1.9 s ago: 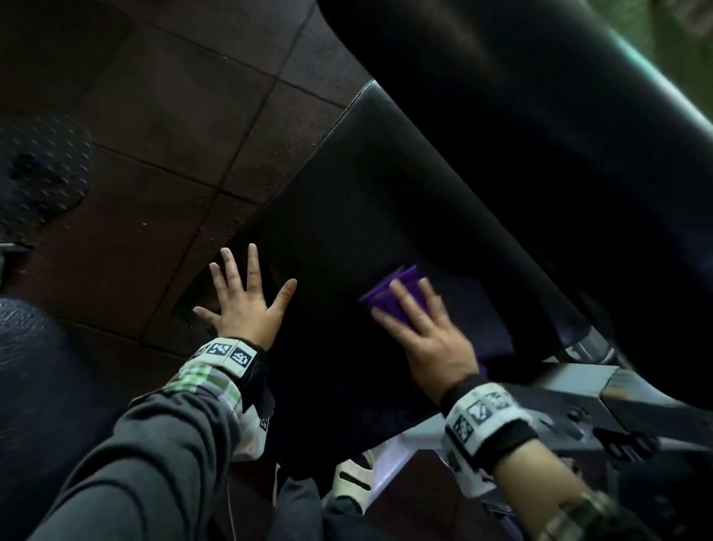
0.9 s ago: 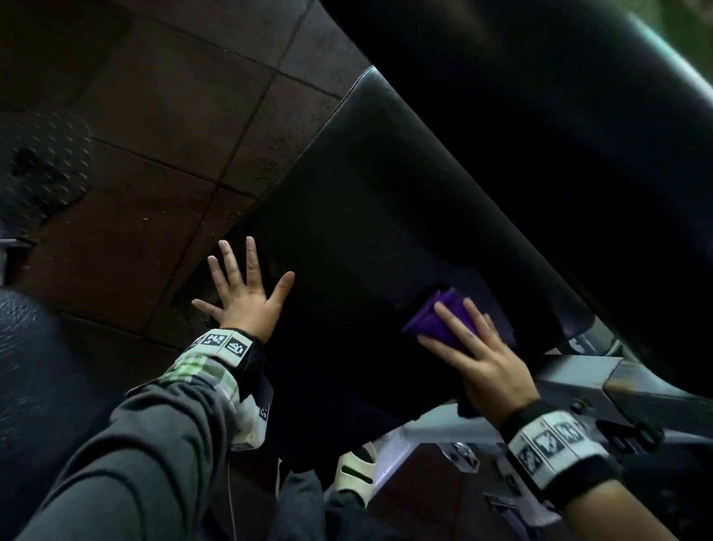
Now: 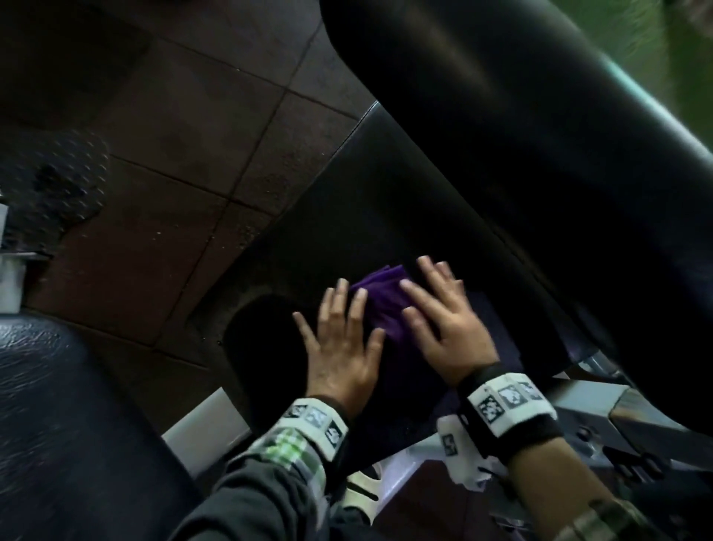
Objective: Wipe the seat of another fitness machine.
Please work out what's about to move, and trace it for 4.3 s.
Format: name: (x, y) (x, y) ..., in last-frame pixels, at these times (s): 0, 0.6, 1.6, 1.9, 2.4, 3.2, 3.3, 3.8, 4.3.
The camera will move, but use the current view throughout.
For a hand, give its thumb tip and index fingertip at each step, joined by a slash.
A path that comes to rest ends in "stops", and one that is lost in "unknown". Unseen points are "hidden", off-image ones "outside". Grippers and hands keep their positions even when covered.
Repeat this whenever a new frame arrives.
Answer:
purple cloth: (384, 303) (381, 356) (370, 293) (361, 352) (328, 317) (278, 246) (285, 279) (287, 221) (342, 245)
left hand: (381, 332)/(362, 292) (419, 387)/(401, 340) (402, 302)/(383, 270) (397, 351)/(369, 325) (353, 317)/(327, 291) (301, 244)/(279, 222) (311, 277)/(288, 255) (306, 216)/(288, 198) (372, 254)/(363, 221)
right hand: (411, 309)/(405, 281) (467, 295)/(480, 258) (477, 293)/(477, 263) (474, 287)/(481, 258) (467, 297)/(475, 268) (469, 289)/(476, 263) (468, 290)/(474, 264) (467, 283)/(477, 254) (461, 300)/(469, 272)

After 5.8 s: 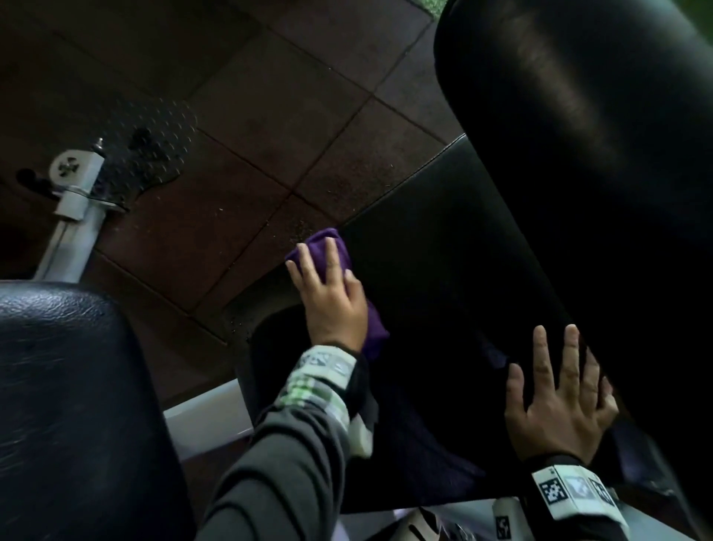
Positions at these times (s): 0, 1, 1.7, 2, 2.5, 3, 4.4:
purple cloth: (329, 270) (315, 396) (344, 414) (361, 348) (354, 465) (320, 401) (305, 496)
left hand: (348, 273)/(331, 246) (341, 395)/(312, 371) (377, 419)/(347, 389) (392, 356)/(368, 325) (386, 461)/(346, 439) (345, 401)/(315, 381) (326, 482)/(288, 479)

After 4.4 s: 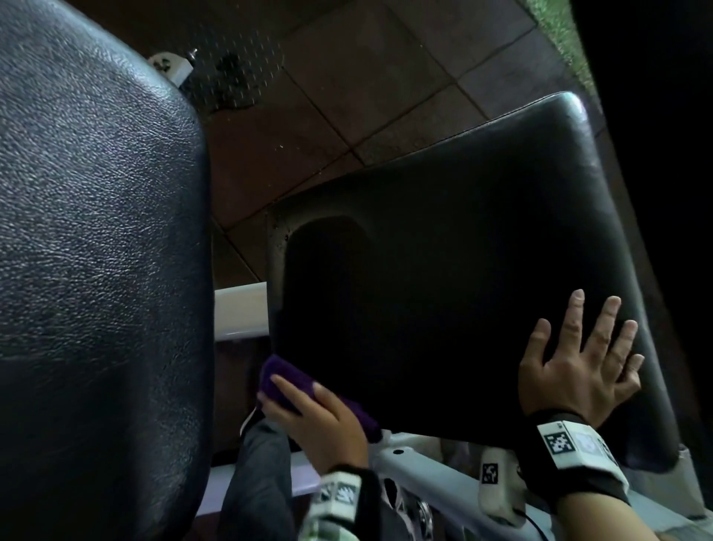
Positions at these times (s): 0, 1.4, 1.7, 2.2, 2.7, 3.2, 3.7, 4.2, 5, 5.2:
purple cloth: (299, 390) (290, 293) (351, 311) (289, 322) (366, 211) (318, 244) (299, 200) (311, 212) (490, 117) (540, 89)
left hand: (322, 383)/(286, 374) (302, 290)/(280, 274) (380, 324)/(361, 295) (311, 316)/(282, 302) (393, 220)/(384, 190) (345, 252)/(327, 228) (315, 196)/(295, 182) (315, 220)/(297, 195) (484, 123)/(492, 95) (532, 94)/(530, 99)
right hand: (548, 327)/(584, 297) (546, 327)/(585, 295) (545, 327)/(585, 295) (546, 326)/(585, 294) (545, 326)/(584, 295) (545, 323)/(585, 293) (546, 322)/(583, 296) (542, 292)/(581, 266) (556, 210)/(563, 215) unknown

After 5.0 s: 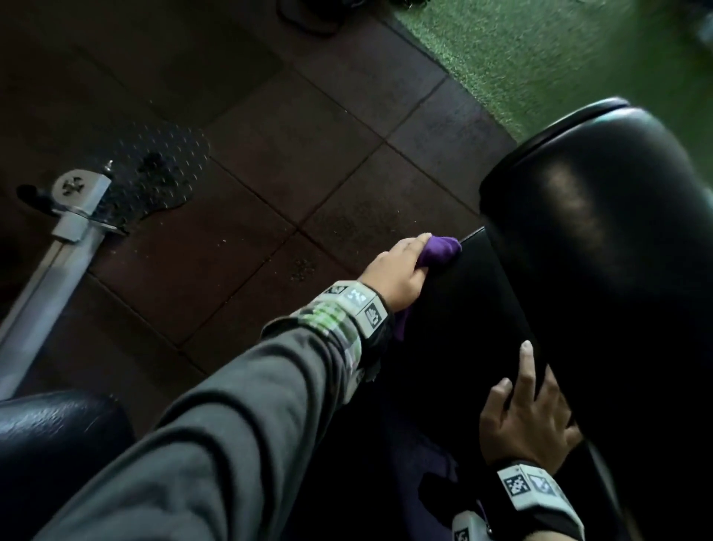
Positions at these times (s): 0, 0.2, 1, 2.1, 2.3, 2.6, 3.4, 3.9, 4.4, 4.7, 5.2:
purple cloth: (429, 257) (470, 229) (432, 248) (277, 330) (261, 338) (223, 358) (252, 494) outside (278, 534) (409, 477) (399, 459)
left hand: (425, 267)/(426, 231) (463, 239)/(462, 234) (437, 248)/(433, 243) (310, 310)/(310, 311) (260, 330)/(257, 333) (228, 355)/(213, 348) (239, 477)/(219, 462) outside/(234, 528) (297, 536)/(279, 502) (442, 510)/(416, 439) (363, 489)/(364, 429)

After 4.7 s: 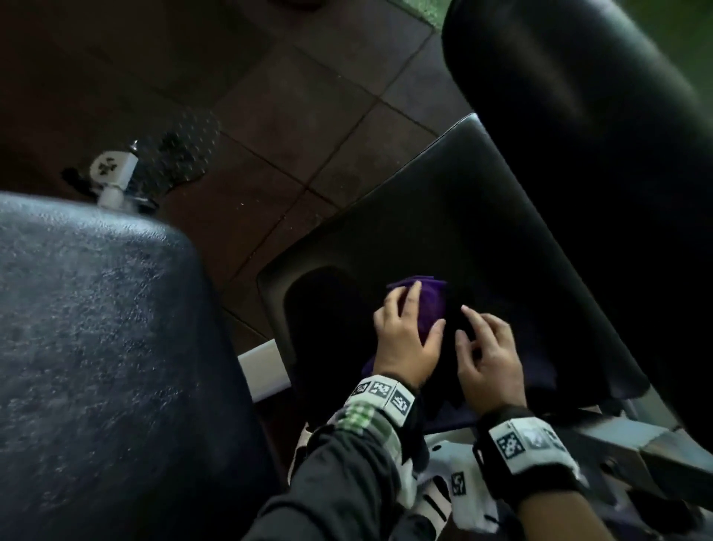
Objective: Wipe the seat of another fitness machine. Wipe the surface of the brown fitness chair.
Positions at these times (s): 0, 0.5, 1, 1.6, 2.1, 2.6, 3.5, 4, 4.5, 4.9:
purple cloth: (417, 310) (409, 306) (541, 425) (536, 416) (437, 439) (373, 453) (361, 506) outside hidden hidden
left hand: (444, 322)/(421, 287) (383, 337)/(379, 292) (414, 382)/(424, 330) (414, 383)/(426, 331) (406, 387)/(426, 333) (404, 386)/(425, 331) (405, 391)/(419, 335) outside/(430, 513) unknown
right hand: (458, 332)/(464, 306) (390, 336)/(430, 298) (534, 437)/(571, 432) (533, 420)/(570, 427) (433, 431)/(464, 428) (364, 441)/(401, 440) (361, 501)/(383, 470) outside unknown

